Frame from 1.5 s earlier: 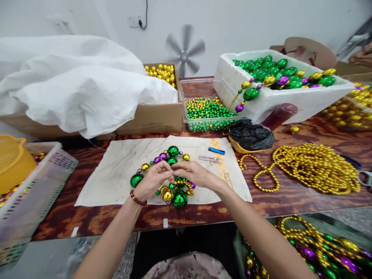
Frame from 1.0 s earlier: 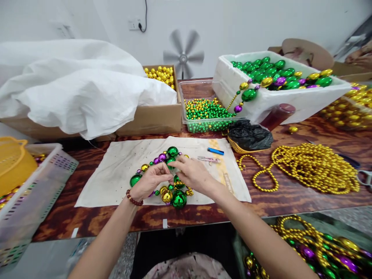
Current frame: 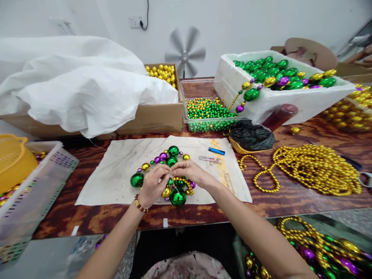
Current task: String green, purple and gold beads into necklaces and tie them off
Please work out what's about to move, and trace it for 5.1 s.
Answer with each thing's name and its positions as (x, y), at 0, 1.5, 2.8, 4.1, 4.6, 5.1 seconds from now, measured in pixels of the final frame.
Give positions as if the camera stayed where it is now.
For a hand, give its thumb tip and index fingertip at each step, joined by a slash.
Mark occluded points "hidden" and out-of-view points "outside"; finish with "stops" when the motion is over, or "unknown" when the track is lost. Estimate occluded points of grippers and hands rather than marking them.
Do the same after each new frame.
small thread snips: (210, 160) (205, 158) (180, 171) (218, 164) (222, 163) (222, 163)
left hand: (172, 174)/(172, 177) (176, 165)/(169, 167) (172, 163)/(169, 167) (157, 170)/(153, 172) unknown
right hand: (172, 174)/(170, 174) (203, 153)/(201, 155) (184, 175)/(184, 178) (221, 163)/(222, 165) unknown

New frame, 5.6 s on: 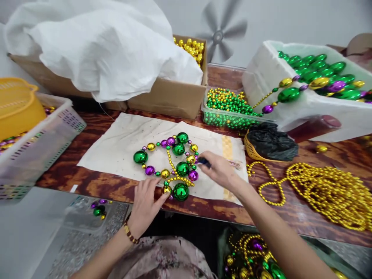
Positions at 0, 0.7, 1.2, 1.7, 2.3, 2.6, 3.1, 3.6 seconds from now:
green, purple and gold bead necklace: (172, 165) (163, 163) (161, 161) (161, 161) (161, 161) (161, 161) (164, 161) (167, 161)
blue lighter: (202, 160) (179, 156) hidden hidden hidden hidden (191, 140) (226, 144)
left hand: (167, 191)/(163, 180) (154, 174)/(155, 159) (152, 163)/(154, 153) (153, 162)/(155, 152) (153, 161)/(156, 153) (153, 162)/(156, 153) (154, 163)/(156, 154) (156, 167)/(156, 154)
right hand: (199, 164)/(196, 161) (176, 162)/(175, 162) (165, 148)/(171, 161) (166, 149)/(172, 158) (167, 150)/(172, 157) (166, 150)/(171, 157) (189, 142)/(190, 142) (227, 144)/(225, 148)

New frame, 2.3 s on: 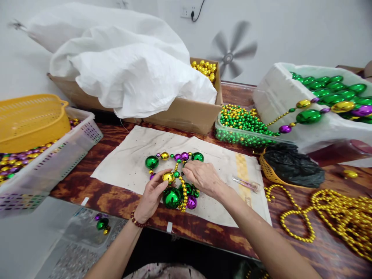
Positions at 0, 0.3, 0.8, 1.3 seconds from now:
blue lighter: hidden hidden (207, 159) (242, 164)
right hand: (182, 169)/(186, 175) (182, 168)/(186, 175) (204, 160)/(204, 160) (243, 164)/(240, 167)

